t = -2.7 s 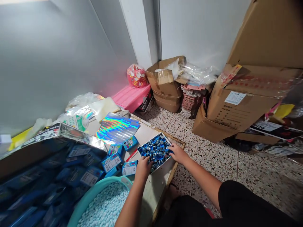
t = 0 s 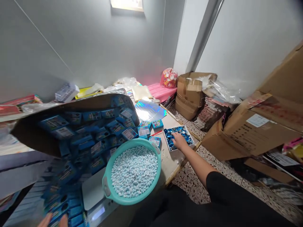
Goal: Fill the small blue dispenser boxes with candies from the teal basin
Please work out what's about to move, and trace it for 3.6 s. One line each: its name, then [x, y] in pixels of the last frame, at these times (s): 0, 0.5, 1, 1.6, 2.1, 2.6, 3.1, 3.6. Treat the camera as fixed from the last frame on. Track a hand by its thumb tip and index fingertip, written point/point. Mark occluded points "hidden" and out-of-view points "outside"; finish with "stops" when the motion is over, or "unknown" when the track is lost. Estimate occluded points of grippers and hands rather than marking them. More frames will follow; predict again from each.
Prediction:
small blue cap: hidden [170, 134] [163, 138] [112, 202] [52, 204] hidden hidden hidden
right hand: [172, 139]/[171, 135] [171, 139]/[170, 141] [164, 142]/[162, 143] [117, 201]/[114, 207] [143, 167]/[139, 170] [150, 157]/[148, 158] [139, 164]/[137, 166] [135, 188]/[131, 194]

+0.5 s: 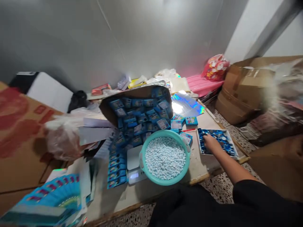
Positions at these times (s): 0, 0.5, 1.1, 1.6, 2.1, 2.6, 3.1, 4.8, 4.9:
small blue cap: [204, 134] [197, 137] [145, 174] [113, 156] hidden hidden hidden hidden hidden
right hand: [204, 140]/[203, 142] [196, 141]/[194, 141] [149, 175]/[146, 178] [172, 158]/[169, 159] [180, 151]/[178, 151] [169, 153]/[167, 154] [163, 172]/[160, 175] [204, 149]/[205, 146] [205, 149]/[204, 147]

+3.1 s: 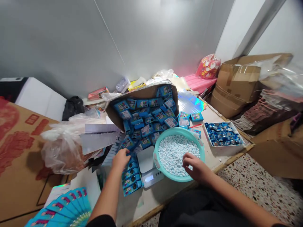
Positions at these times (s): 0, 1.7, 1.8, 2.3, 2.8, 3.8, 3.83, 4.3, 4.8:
small blue cap: hidden hidden hidden [218, 140] [210, 154] [160, 175] [159, 175] hidden hidden
left hand: [135, 151]/[132, 150] [131, 162]/[126, 160] [130, 163]/[126, 160] [130, 164]/[126, 161] [131, 155]/[127, 158] [160, 178]/[161, 173] [158, 178]/[158, 173] [129, 169]/[126, 171] [133, 165]/[129, 166]
right hand: [186, 165]/[184, 169] [214, 141]/[213, 138] [214, 141]/[213, 139] [215, 139]/[215, 140] [210, 155]/[209, 153] [162, 178]/[161, 174] [161, 178]/[159, 174] [209, 150]/[208, 148] [230, 154]/[228, 152]

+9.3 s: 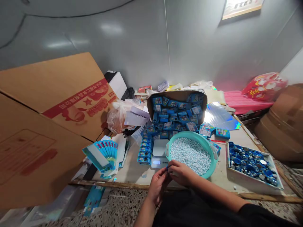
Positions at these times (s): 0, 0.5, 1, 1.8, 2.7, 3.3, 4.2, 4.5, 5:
small blue cap: [168, 168] [143, 158] [148, 160] [156, 164] [159, 172] [161, 177] hidden hidden hidden
left hand: [168, 171]/[170, 168] [144, 157]/[142, 157] [148, 150]/[146, 146] [156, 164]/[158, 163] unknown
right hand: [170, 174]/[168, 174] [176, 161]/[178, 163] [175, 159]/[176, 161] [160, 169]/[157, 170] [192, 170]/[189, 170] stops

